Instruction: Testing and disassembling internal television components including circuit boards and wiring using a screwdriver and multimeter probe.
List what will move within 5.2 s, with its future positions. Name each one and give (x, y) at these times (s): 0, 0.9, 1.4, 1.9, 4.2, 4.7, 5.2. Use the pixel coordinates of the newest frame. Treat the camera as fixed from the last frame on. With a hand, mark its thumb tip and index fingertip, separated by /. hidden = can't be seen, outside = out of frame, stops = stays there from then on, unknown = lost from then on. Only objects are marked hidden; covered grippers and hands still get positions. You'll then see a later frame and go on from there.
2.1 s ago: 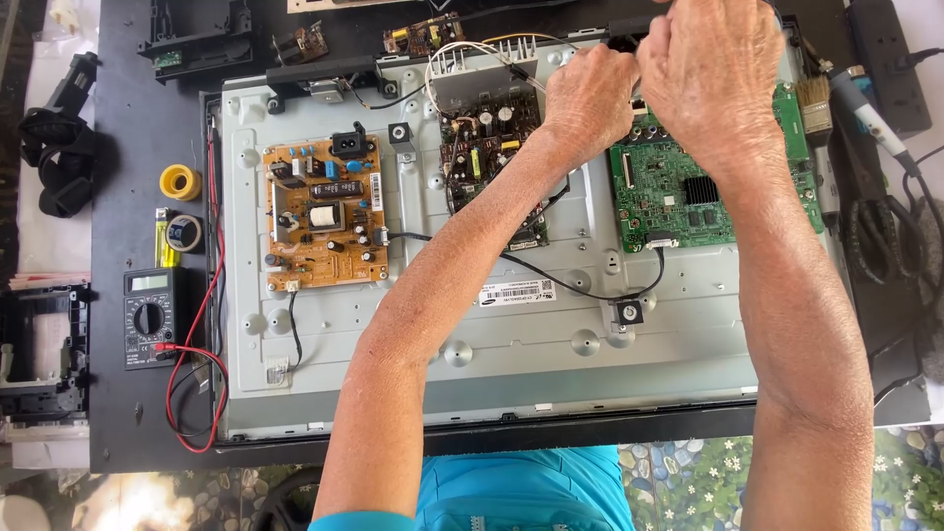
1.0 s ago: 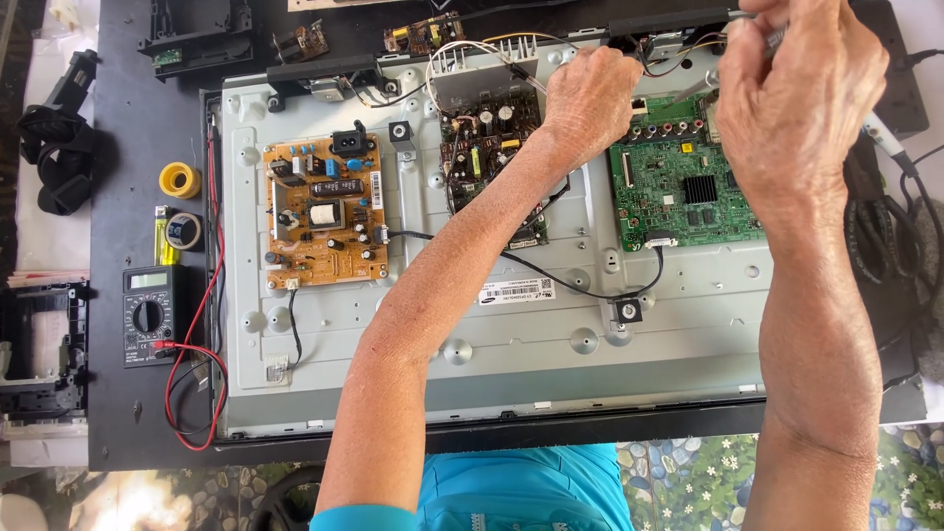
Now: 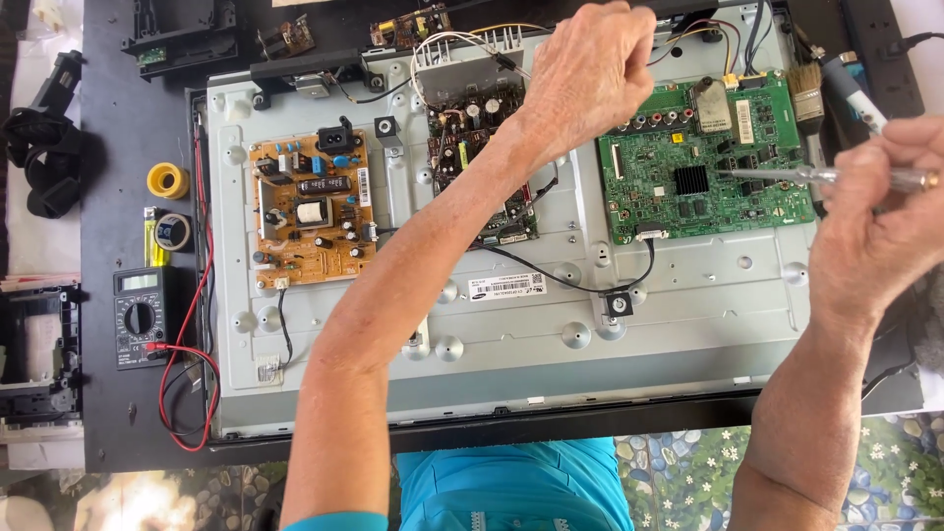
clear-handled tester screwdriver: (829, 177) (815, 191) (836, 187) (872, 58) hidden hidden (830, 33)
left hand: (612, 75)/(624, 77) (554, 189)/(558, 209) (595, 182)/(591, 189) (529, 304)/(525, 312) (497, 334)/(492, 328) (522, 330)/(513, 326) (724, 145)/(718, 146)
right hand: (888, 144)/(889, 131) (872, 162)/(875, 148) (904, 171)/(888, 158) (906, 105)/(923, 50) unknown

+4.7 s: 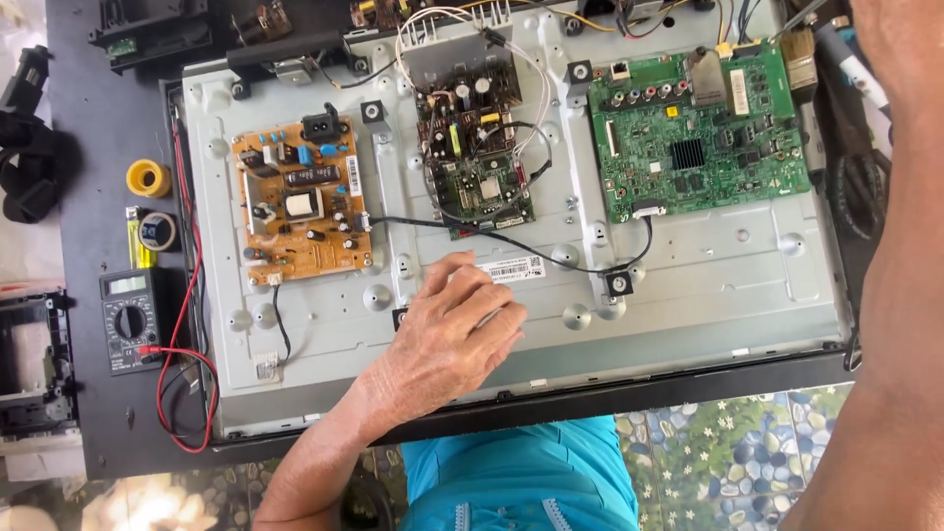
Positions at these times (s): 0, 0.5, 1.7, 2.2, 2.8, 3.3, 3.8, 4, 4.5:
clear-handled tester screwdriver: hidden (824, 5) (862, 2) outside outside outside outside stops
left hand: (522, 324)/(514, 320) (723, 127)/(717, 128) (865, 18)/outside (857, 4)/outside (845, 2)/outside (838, 1)/outside outside (869, 2)/outside outside

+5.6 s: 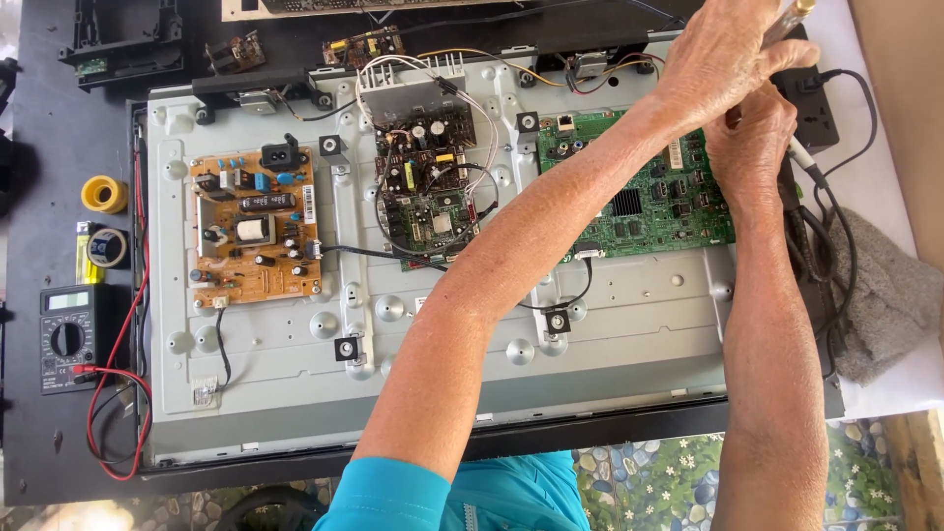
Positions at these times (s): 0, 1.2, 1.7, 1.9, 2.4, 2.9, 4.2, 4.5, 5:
clear-handled tester screwdriver: (767, 41) hidden (337, 165) (309, 187) (301, 208) (303, 224) (277, 245) (270, 251) (267, 251)
left hand: (810, 53)/outside (620, 52)/(599, 58) (360, 154)/(370, 156) (330, 181)/(319, 235) (313, 199)/(303, 262) (312, 213)/(284, 280) (274, 232)/(277, 292) (263, 239)/(251, 303) (269, 240)/(271, 294)
right hand: (722, 97)/(744, 129) (706, 91)/(716, 98) (711, 92)/(701, 93) (731, 98)/(716, 107) (711, 101)/(711, 99) (703, 93)/(699, 95) (715, 92)/(721, 97) (707, 95)/(737, 96) (724, 103)/(711, 102)

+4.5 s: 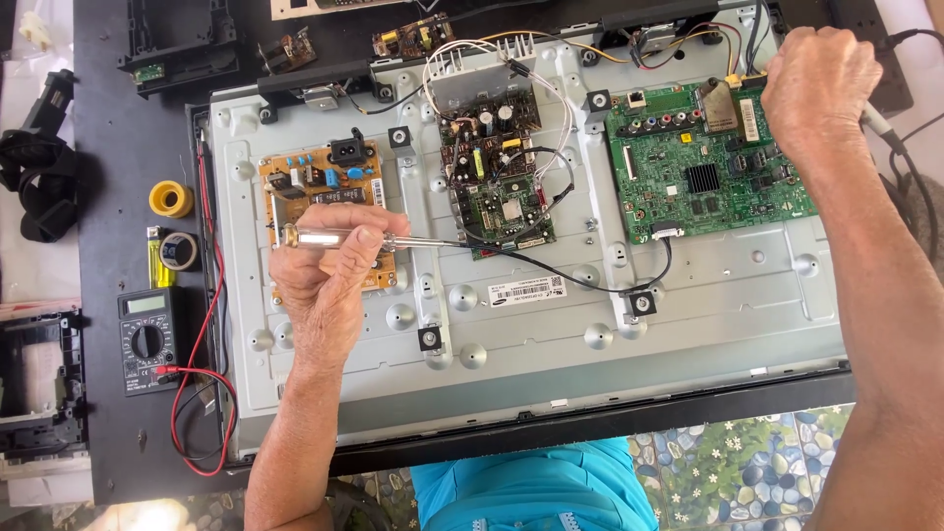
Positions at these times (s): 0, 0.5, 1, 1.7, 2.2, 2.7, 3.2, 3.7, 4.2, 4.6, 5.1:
clear-handled tester screwdriver: (372, 240) (369, 241) (372, 242) (371, 250) (366, 253) (363, 254) (360, 256) stops
left hand: (366, 229)/(354, 294) (370, 230)/(374, 283) (368, 230)/(370, 283) (363, 241)/(357, 296) (361, 244)/(366, 285) (356, 245)/(369, 291) (352, 246)/(374, 287) (357, 247)/(362, 300) (357, 246)/(350, 305) (353, 250)/(371, 284) (351, 252)/(374, 274)
right hand: (769, 63)/(803, 62) (792, 70)/(777, 70) (785, 62)/(784, 53) (777, 74)/(774, 61) (778, 63)/(772, 62) (778, 57)/(787, 73) (782, 61)/(792, 62) (783, 67)/(777, 64) (793, 76)/(776, 54) (792, 56)/(774, 59) (791, 56)/(779, 47)

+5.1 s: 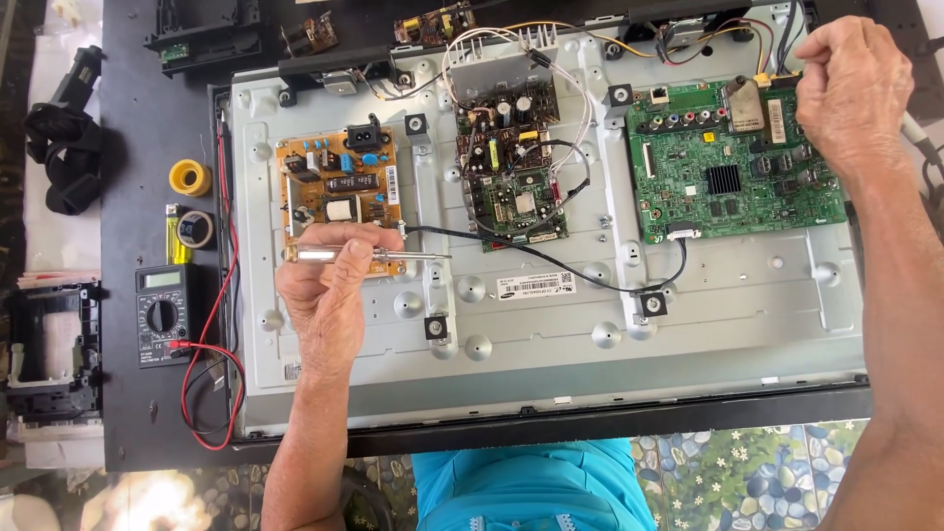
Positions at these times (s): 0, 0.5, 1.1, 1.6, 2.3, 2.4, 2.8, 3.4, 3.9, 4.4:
clear-handled tester screwdriver: (367, 255) (368, 268) (377, 308) (477, 331) (579, 326) (578, 330) (584, 331) (563, 299) (556, 293) (552, 289)
left hand: (359, 243)/(381, 266) (354, 254)/(376, 289) (379, 299)/(392, 298) (511, 325)/(517, 319) (638, 311)/(655, 301) (636, 312)/(653, 306) (612, 288)/(627, 286) (588, 259)/(612, 252) (582, 258)/(607, 254) (581, 254)/(602, 252)
right hand: (823, 61)/(811, 50) (693, 149)/(693, 148) (613, 224)/(613, 224) (630, 257)/(626, 246) (629, 314)/(606, 281) (628, 316)/(596, 280) (609, 289)/(567, 246) (583, 265)/(551, 235) (583, 259)/(547, 223) (572, 259)/(553, 218)

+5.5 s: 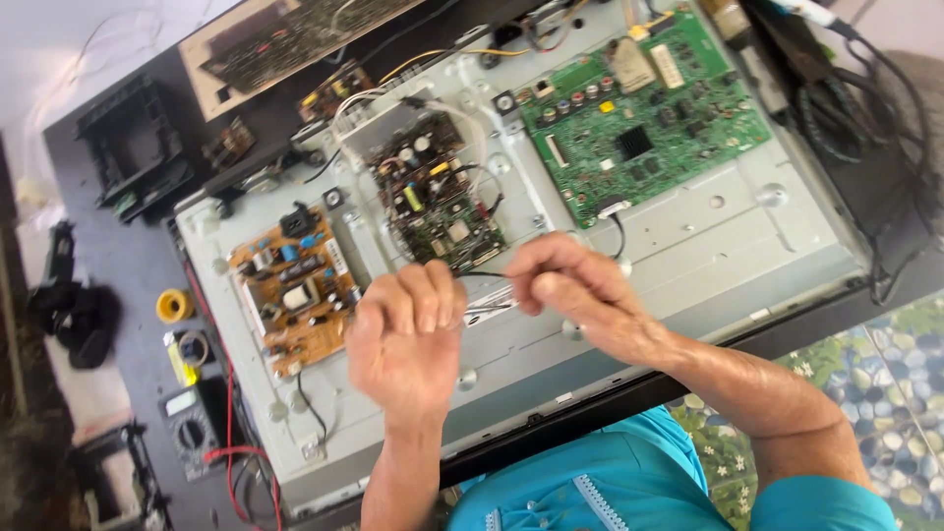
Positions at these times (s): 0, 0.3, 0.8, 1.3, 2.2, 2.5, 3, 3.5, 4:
clear-handled tester screwdriver: (454, 307) (433, 317) (433, 318) (448, 315) (549, 305) (536, 310) (535, 292) (542, 285) (626, 336)
left hand: (364, 304)/(406, 341) (373, 299)/(403, 339) (371, 290)/(396, 333) (377, 286)/(405, 328) (614, 398)/(637, 332) (588, 372)/(610, 316) (569, 327)/(600, 307) (587, 343)/(616, 322) (621, 423)/(626, 358)
right hand: (542, 282)/(509, 275) (555, 294)/(531, 291) (529, 328)/(515, 325) (547, 329)/(535, 330) (610, 290)/(517, 309) (598, 284)/(495, 319) (584, 291)/(498, 306) (577, 298)/(504, 302) (646, 319)/(576, 303)

